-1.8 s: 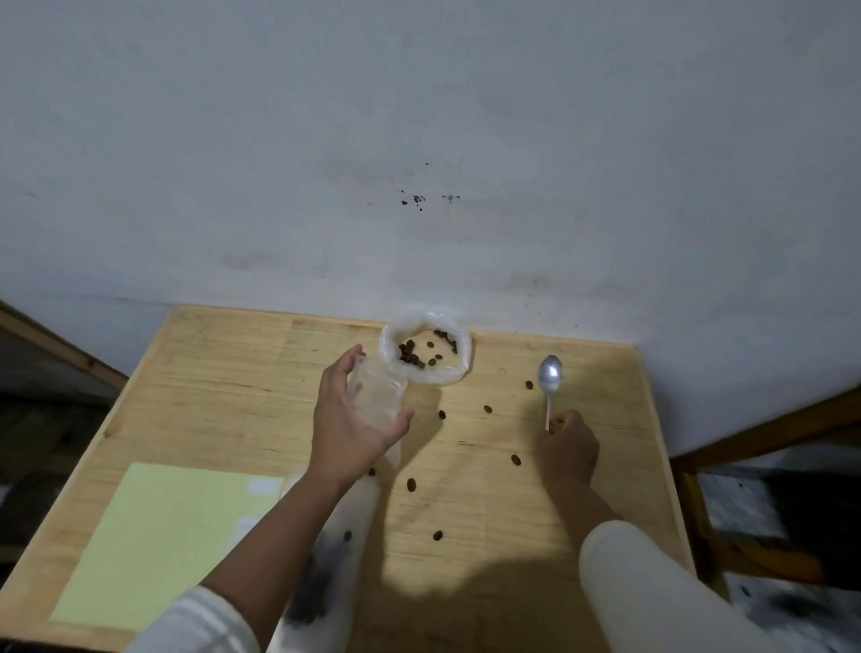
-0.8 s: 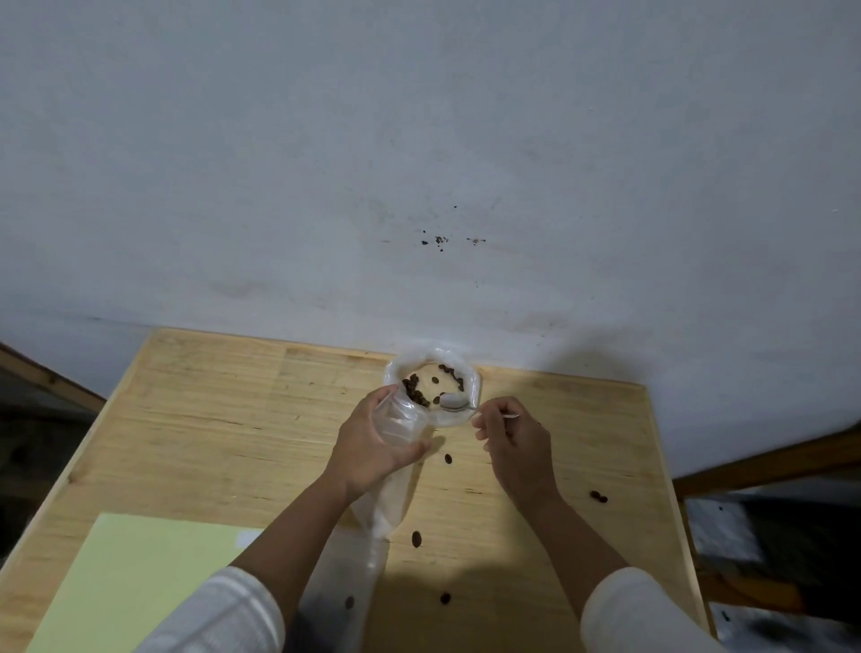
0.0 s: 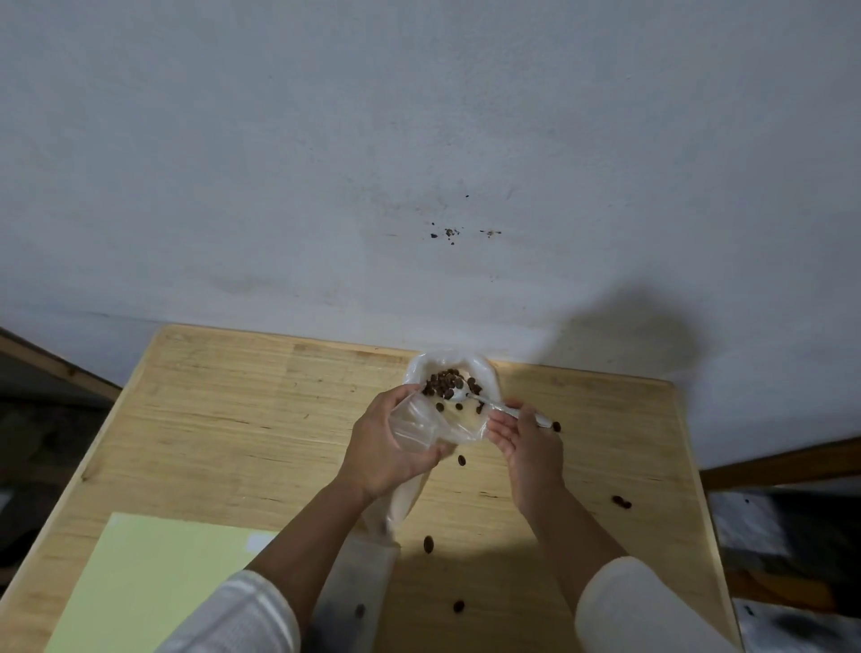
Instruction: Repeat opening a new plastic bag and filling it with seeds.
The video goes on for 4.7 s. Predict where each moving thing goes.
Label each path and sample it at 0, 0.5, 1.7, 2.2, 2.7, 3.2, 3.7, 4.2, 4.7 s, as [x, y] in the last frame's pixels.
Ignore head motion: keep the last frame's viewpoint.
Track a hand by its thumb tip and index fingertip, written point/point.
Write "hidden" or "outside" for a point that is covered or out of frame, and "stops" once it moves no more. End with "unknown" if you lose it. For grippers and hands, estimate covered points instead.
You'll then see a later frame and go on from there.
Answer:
metal spoon: [495, 405] [482, 394] [508, 389] [504, 404] [494, 414] [495, 397] [477, 392] [495, 405] [490, 396]
left hand: [456, 446]/[421, 383] [456, 442]/[417, 377] [451, 443]/[413, 375] [451, 440]/[408, 373] [447, 461]/[409, 390] [443, 444]/[399, 381] [448, 441]/[401, 377] [450, 455]/[411, 383] [444, 446]/[402, 381]
right hand: [521, 404]/[500, 402] [517, 373]/[490, 382] [553, 384]/[525, 385] [556, 391]/[527, 396] [519, 424]/[505, 419] [531, 399]/[509, 396] [526, 373]/[499, 383] [516, 411]/[504, 406] [523, 399]/[505, 395]

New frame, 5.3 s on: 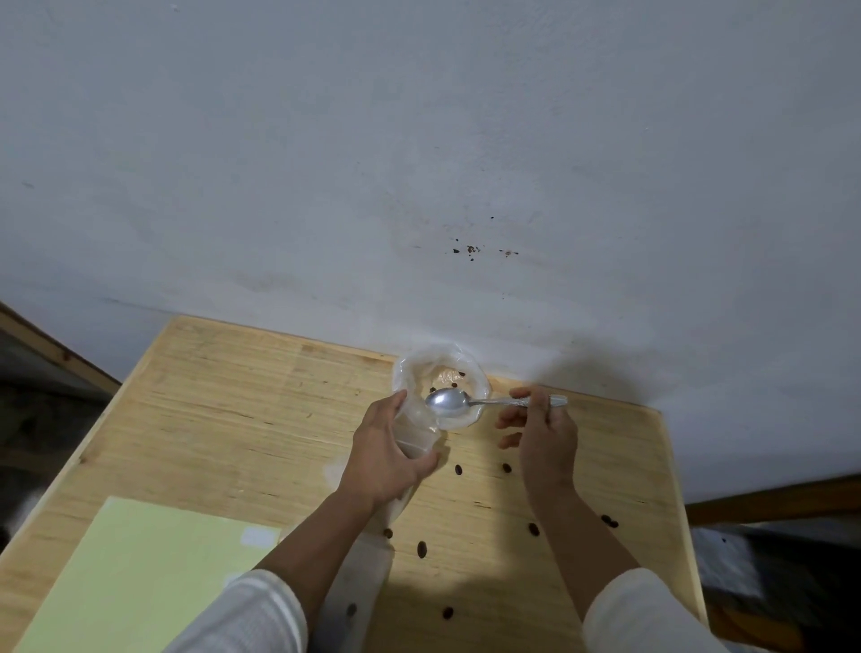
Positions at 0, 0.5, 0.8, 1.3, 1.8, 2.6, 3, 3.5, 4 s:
metal spoon: [492, 401] [499, 401] [483, 413] [470, 426] [491, 422] [496, 418] [486, 412] [480, 416] [486, 387]
left hand: [446, 446]/[404, 387] [450, 444]/[409, 382] [457, 449]/[419, 381] [451, 453]/[414, 381] [444, 452]/[405, 388] [453, 460]/[410, 396] [450, 454]/[412, 390] [441, 450]/[402, 384] [441, 439]/[390, 369]
right hand: [539, 390]/[513, 395] [518, 398]/[504, 394] [519, 419]/[499, 413] [510, 430]/[490, 432] [507, 432]/[496, 422] [517, 428]/[501, 418] [519, 419]/[500, 413] [508, 422]/[488, 418] [542, 387]/[508, 389]

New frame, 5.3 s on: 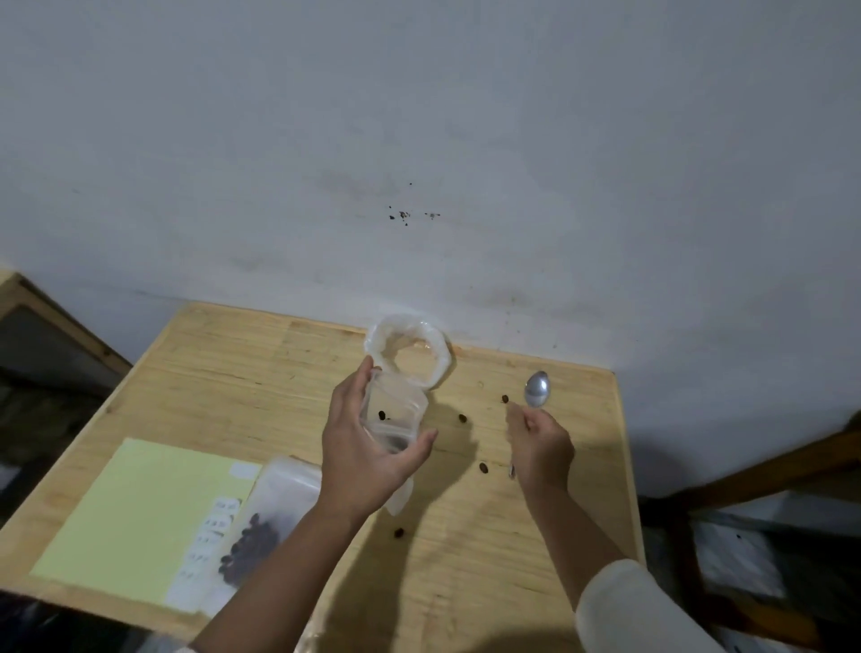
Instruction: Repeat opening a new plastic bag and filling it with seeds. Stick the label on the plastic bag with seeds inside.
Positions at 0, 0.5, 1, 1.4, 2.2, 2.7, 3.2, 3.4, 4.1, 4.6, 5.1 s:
clear zip bag of seeds: [393, 442] [345, 451] [222, 455] [190, 451] [97, 454] [42, 468] [48, 458] [41, 450] outside [20, 412] [206, 369]
small white label: [226, 506] hidden hidden hidden hidden [236, 511] [188, 434] [61, 387] outside [46, 358] [220, 333]
left hand: [437, 431]/[371, 354] [365, 419]/[331, 341] [187, 380]/[186, 355] [174, 384]/[165, 387] [108, 402]/[106, 382] [59, 418]/[56, 409] [64, 407]/[73, 391] [56, 395]/[68, 369] outside [27, 347]/[29, 329] [185, 354]/[193, 335]
right hand: [512, 407]/[507, 423] [355, 388]/[350, 400] [287, 400]/[298, 386] [236, 384]/[226, 380] [144, 375]/[141, 365] [241, 489]/[251, 495] [196, 431]/[194, 439] [76, 384]/[71, 390] [5, 371]/[19, 352] [75, 389]/[83, 352] [227, 364]/[246, 345]

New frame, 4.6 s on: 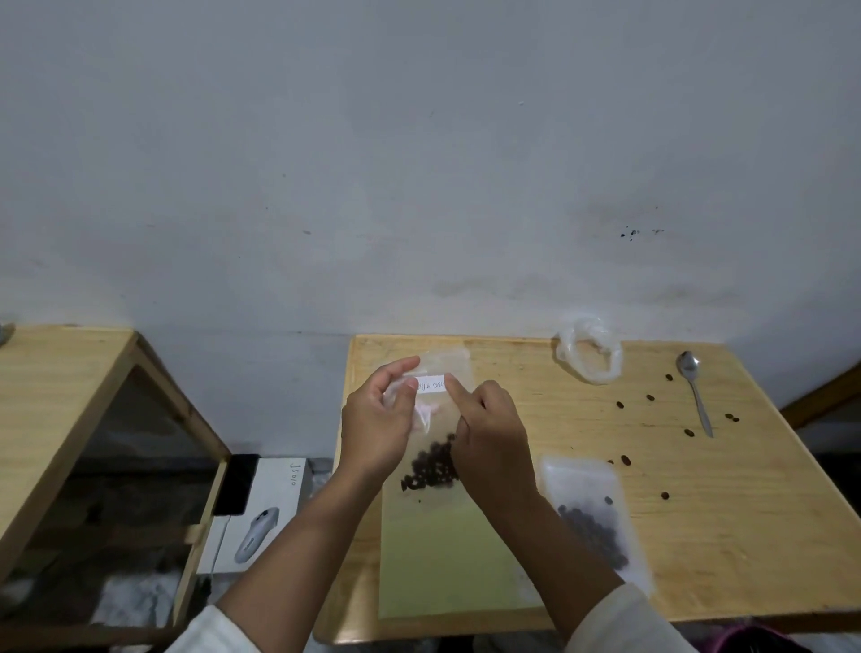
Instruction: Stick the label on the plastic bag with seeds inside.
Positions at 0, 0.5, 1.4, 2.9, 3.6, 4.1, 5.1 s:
clear zip bag of seeds: [430, 436] [459, 387] [450, 394] [450, 394] [450, 394] [450, 394] hidden
clear zip bag of seeds: [592, 525] [592, 525] [592, 525] [454, 515] [434, 519] [442, 485] [451, 385]
small white label: [430, 384] [458, 353] [444, 372] [444, 372] [444, 372] [444, 372] hidden
small white label: [521, 523] [521, 523] [521, 523] [521, 523] [497, 464] [436, 434] [448, 356]
left hand: [413, 376]/[423, 358] [439, 377]/[431, 359] [467, 417]/[456, 406] [451, 482]/[459, 456] [428, 484]/[430, 447] [438, 433]/[435, 401] [437, 373]/[426, 354]
right hand: [477, 405]/[454, 374] [480, 379]/[484, 361] [505, 435]/[511, 436] [538, 519]/[534, 507] [516, 468]/[516, 474] [452, 421]/[455, 425] [479, 384]/[474, 367]

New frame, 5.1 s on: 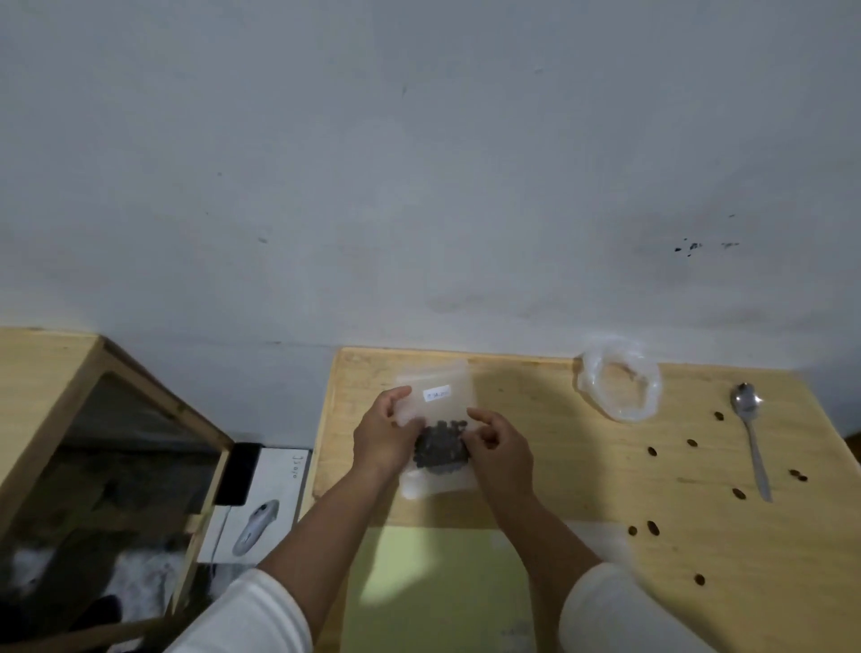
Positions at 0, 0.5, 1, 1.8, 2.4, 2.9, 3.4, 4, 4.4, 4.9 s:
clear zip bag of seeds: [601, 565] [601, 565] [601, 565] [574, 572] [452, 583] [415, 596] [430, 595] [413, 565] [433, 446] [439, 435]
small white label: [516, 634] [516, 634] [516, 634] [516, 634] [516, 634] [515, 634] [424, 565] [402, 509] [432, 397] [435, 402]
left hand: [422, 415]/[411, 388] [420, 434]/[405, 409] [449, 471]/[447, 438] [566, 603]/[567, 578] [443, 581]/[462, 556] [415, 603]/[418, 562] [403, 594]/[433, 546] [378, 501]/[395, 479] [412, 409]/[397, 378] [426, 442]/[409, 416]
right hand: [473, 430]/[469, 407] [470, 443]/[465, 441] [513, 514]/[526, 501] [632, 619]/[653, 594] [535, 616]/[538, 587] [536, 620]/[530, 628] [451, 563]/[449, 586] [465, 564]/[434, 505] [456, 464]/[481, 411] [463, 442]/[471, 420]

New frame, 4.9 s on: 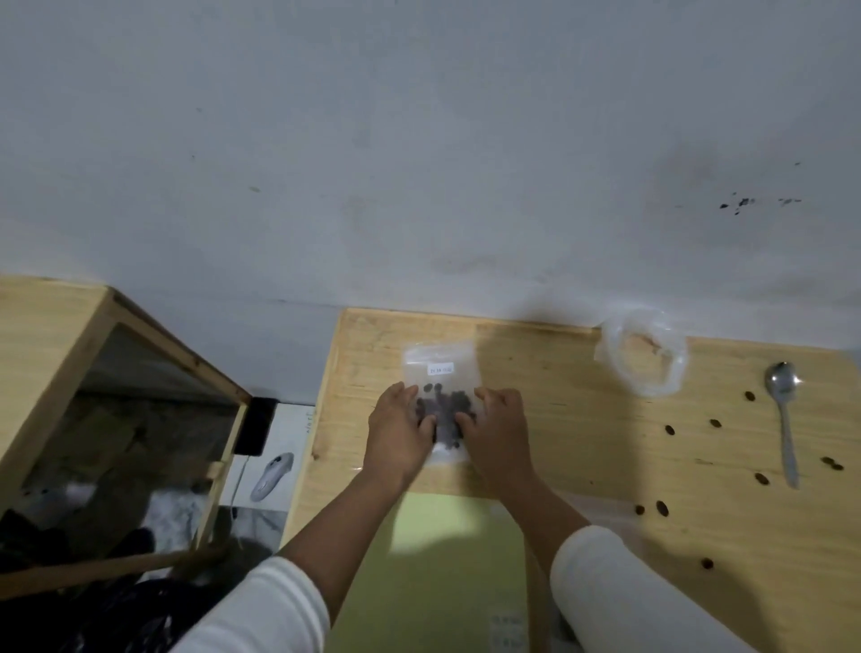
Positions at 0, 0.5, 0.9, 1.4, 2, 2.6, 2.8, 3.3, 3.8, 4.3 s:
clear zip bag of seeds: [599, 545] [599, 545] [576, 560] [574, 538] [425, 562] [405, 586] [402, 569] [423, 531] [429, 441] [450, 403]
small white label: [506, 621] [506, 621] [506, 621] [506, 621] [506, 621] [505, 615] [497, 567] [395, 535] [420, 407] [445, 363]
left hand: [428, 410]/[412, 382] [473, 447]/[465, 414] [567, 574]/[562, 532] [564, 543]/[565, 510] [403, 587]/[415, 554] [359, 624]/[364, 592] [351, 605]/[359, 562] [365, 550]/[376, 513] [394, 404]/[401, 380] [441, 393]/[422, 362]
right hand: [465, 412]/[477, 390] [520, 473]/[526, 473] [621, 584]/[644, 567] [628, 553]/[652, 528] [529, 614]/[528, 598] [531, 616]/[523, 614] [524, 588]/[513, 590] [408, 544]/[409, 555] [446, 437]/[453, 398] [470, 390]/[487, 363]

